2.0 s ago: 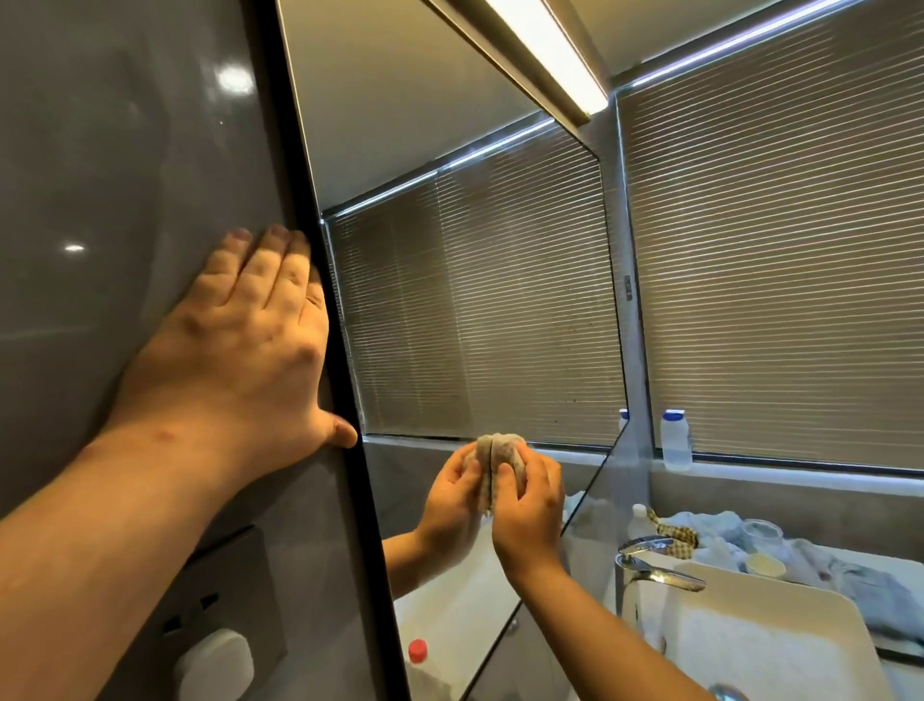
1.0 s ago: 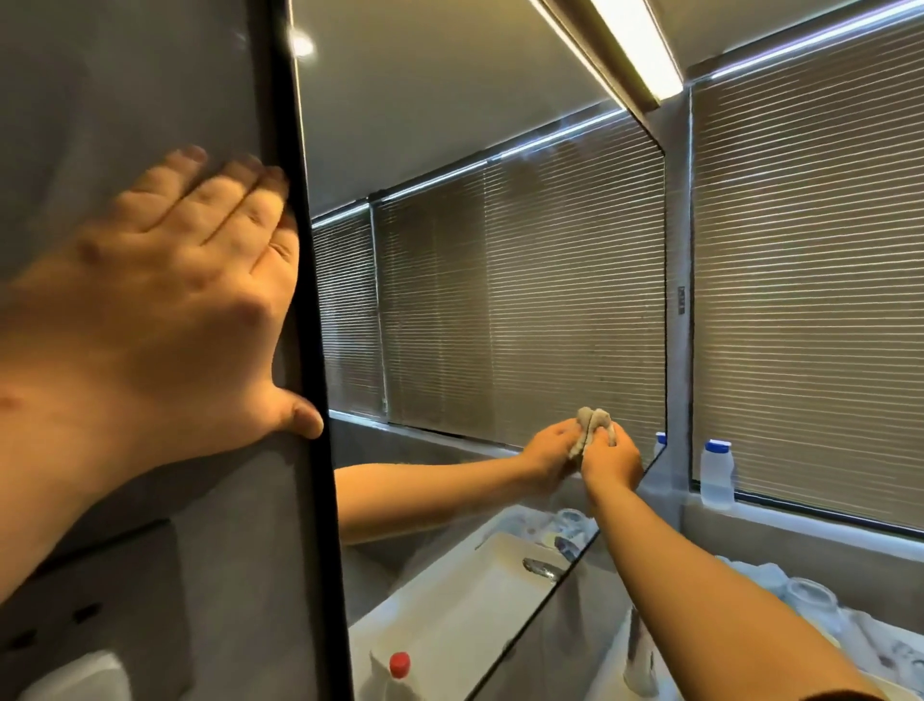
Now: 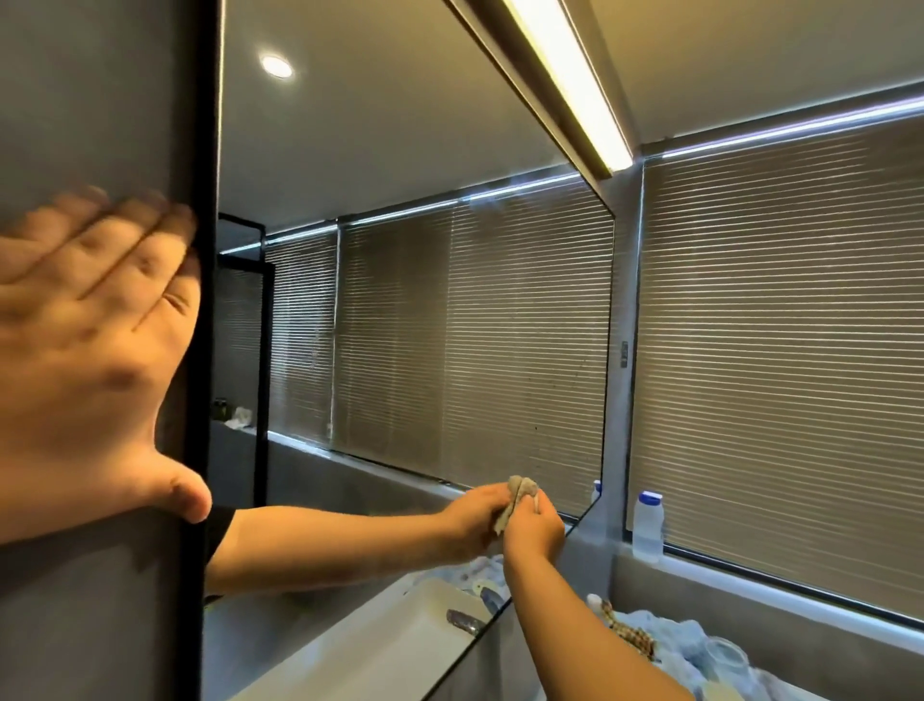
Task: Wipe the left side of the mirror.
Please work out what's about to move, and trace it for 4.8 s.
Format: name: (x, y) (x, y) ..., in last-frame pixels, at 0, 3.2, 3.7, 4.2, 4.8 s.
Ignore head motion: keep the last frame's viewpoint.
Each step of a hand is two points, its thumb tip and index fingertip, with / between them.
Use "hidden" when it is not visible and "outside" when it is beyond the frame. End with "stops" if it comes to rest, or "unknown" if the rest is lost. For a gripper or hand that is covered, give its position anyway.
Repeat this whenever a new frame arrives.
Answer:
grey cleaning cloth: (524, 491) (447, 556) (451, 501) (287, 649) (316, 534)
right hand: (527, 494)/(520, 486) (446, 573)/(457, 541) (452, 501)/(458, 479) (290, 686)/(305, 636) (316, 561)/(334, 508)

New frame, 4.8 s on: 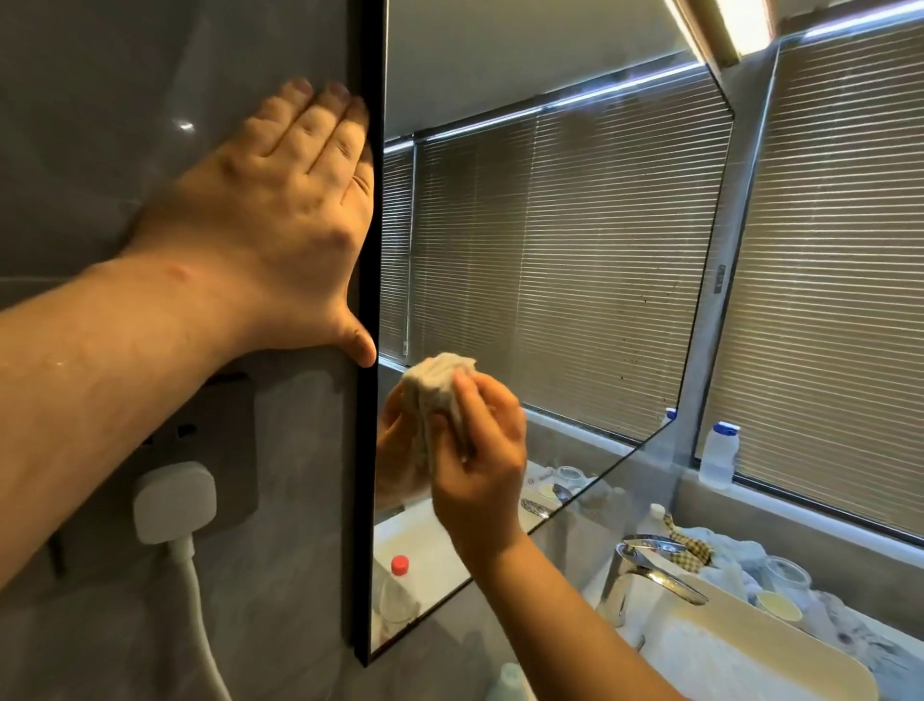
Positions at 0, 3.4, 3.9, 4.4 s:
grey cleaning cloth: (445, 393) (562, 453) (558, 478) (542, 492)
right hand: (445, 414)/(460, 374) (560, 454)/(562, 447) (557, 476)/(557, 477) (542, 496)/(540, 495)

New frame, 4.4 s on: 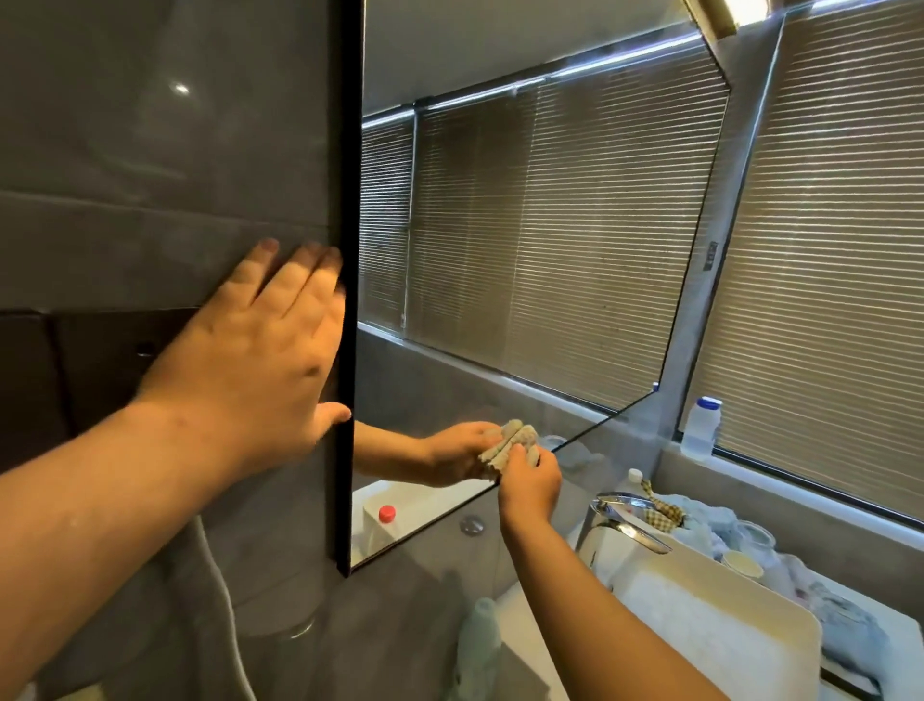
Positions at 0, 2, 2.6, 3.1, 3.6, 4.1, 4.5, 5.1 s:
grey cleaning cloth: (518, 444) (591, 374) (578, 415) (553, 383) (508, 426) (499, 401) (547, 362) (445, 400)
left hand: (334, 408)/(323, 282) (360, 407)/(308, 272) (358, 412)/(306, 277) (331, 423)/(289, 279) (357, 422)/(311, 295) (338, 432)/(306, 296) stops
right hand: (518, 447)/(516, 447) (601, 363)/(598, 386) (588, 410)/(583, 425) (549, 383)/(558, 370) (497, 434)/(514, 403) (501, 424)/(500, 403) (563, 355)/(559, 367) (455, 399)/(452, 394)

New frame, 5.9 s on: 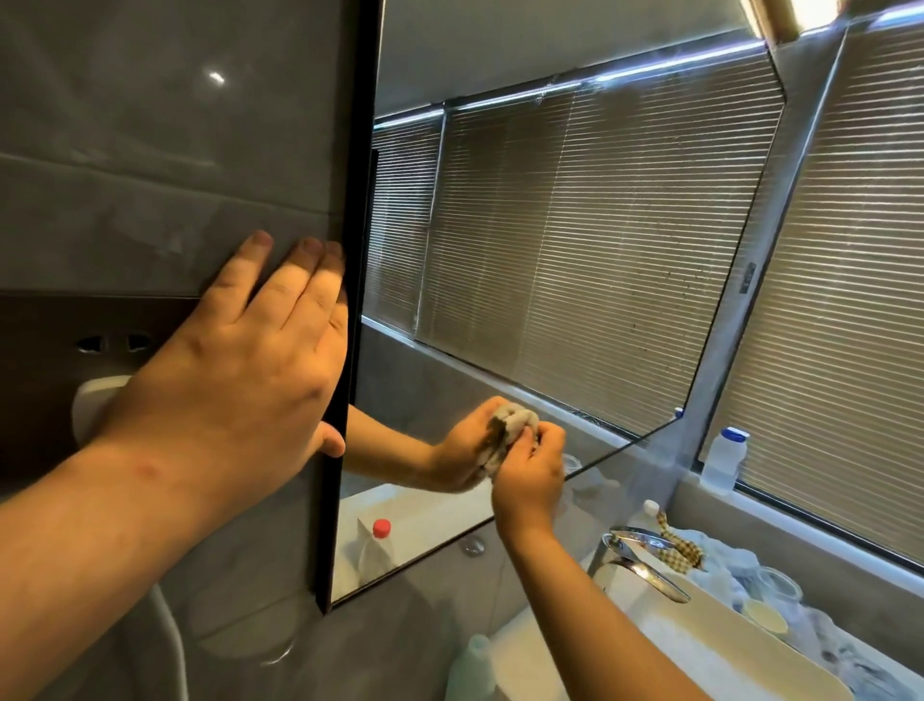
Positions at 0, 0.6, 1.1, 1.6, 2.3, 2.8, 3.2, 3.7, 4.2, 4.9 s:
grey cleaning cloth: (515, 432) (403, 442) (425, 440) (401, 394) (375, 496) (390, 542) (481, 490) (541, 454) (570, 412) (565, 455)
left hand: (332, 441)/(305, 281) (346, 447)/(328, 278) (316, 458)/(303, 288) (310, 473)/(300, 295) (311, 461)/(300, 289) (340, 450)/(320, 280) (333, 449)/(311, 280) (335, 436)/(307, 276) (346, 429)/(301, 282) (349, 435)/(323, 262)
right hand: (532, 425)/(524, 432) (411, 438)/(412, 430) (400, 466)/(406, 458) (375, 438)/(385, 426) (364, 506)/(364, 514) (373, 571)/(374, 570) (457, 500)/(483, 473) (529, 450)/(559, 452) (592, 405)/(576, 408) (584, 453)/(598, 449)

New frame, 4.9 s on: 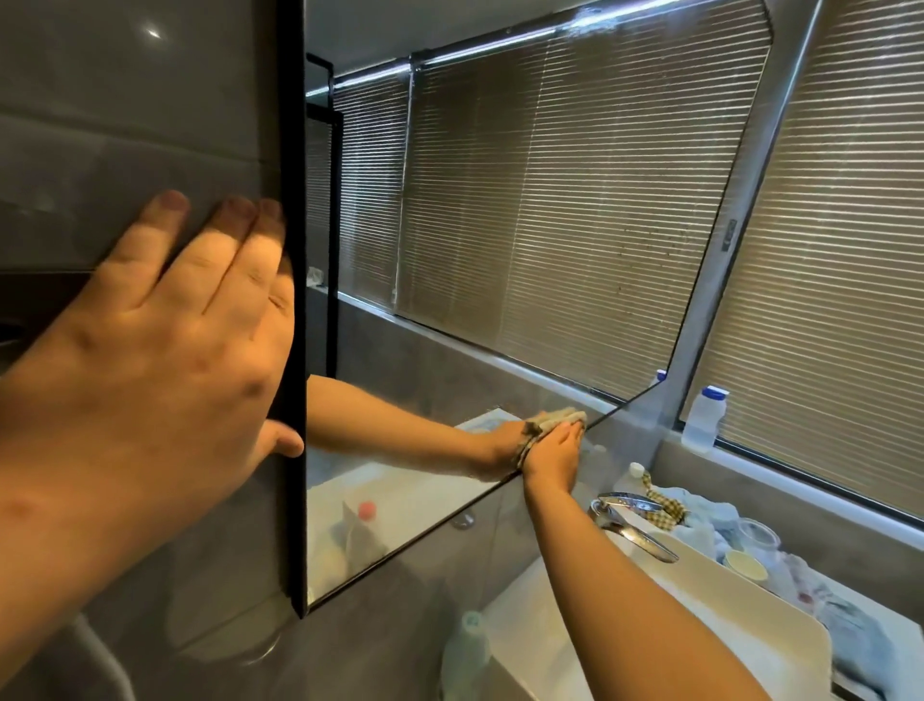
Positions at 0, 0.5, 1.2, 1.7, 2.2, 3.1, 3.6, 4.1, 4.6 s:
grey cleaning cloth: (552, 426) (551, 357) (559, 422) (507, 350) (374, 393) (480, 416) (511, 464) (360, 529) (341, 560)
left hand: (310, 427)/(262, 226) (300, 430)/(266, 227) (306, 434)/(265, 223) (285, 445)/(243, 261) (258, 446)/(239, 272) (273, 439)/(239, 266) (282, 434)/(244, 259) (311, 428)/(273, 235) (312, 421)/(277, 236)
right hand: (571, 424)/(585, 418) (553, 360)/(578, 345) (572, 395)/(571, 407) (493, 356)/(531, 329) (351, 456)/(370, 373) (478, 443)/(497, 396) (513, 472)/(533, 448) (340, 586)/(372, 505) (307, 603)/(371, 528)

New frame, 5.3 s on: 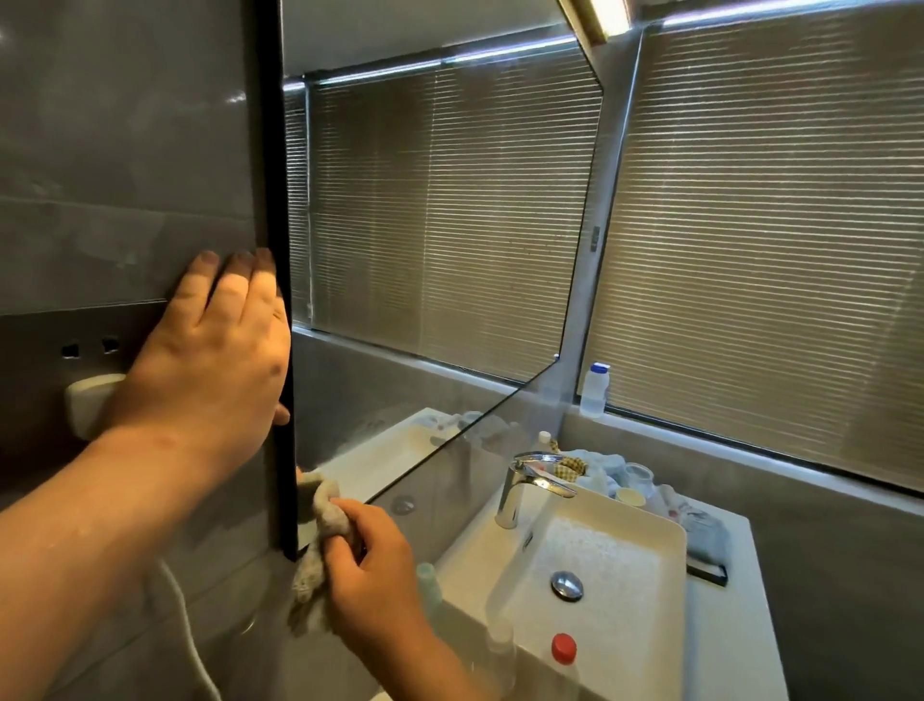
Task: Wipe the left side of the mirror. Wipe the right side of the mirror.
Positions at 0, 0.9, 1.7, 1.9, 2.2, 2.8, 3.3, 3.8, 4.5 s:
grey cleaning cloth: (322, 556) (425, 533) (910, 644) outside outside outside outside outside outside
left hand: (278, 418)/(256, 281) (269, 434)/(274, 291) outside/(872, 562) outside outside outside outside outside outside
right hand: (331, 533)/(310, 514) (436, 484)/(428, 477) outside/(854, 541) outside outside unknown

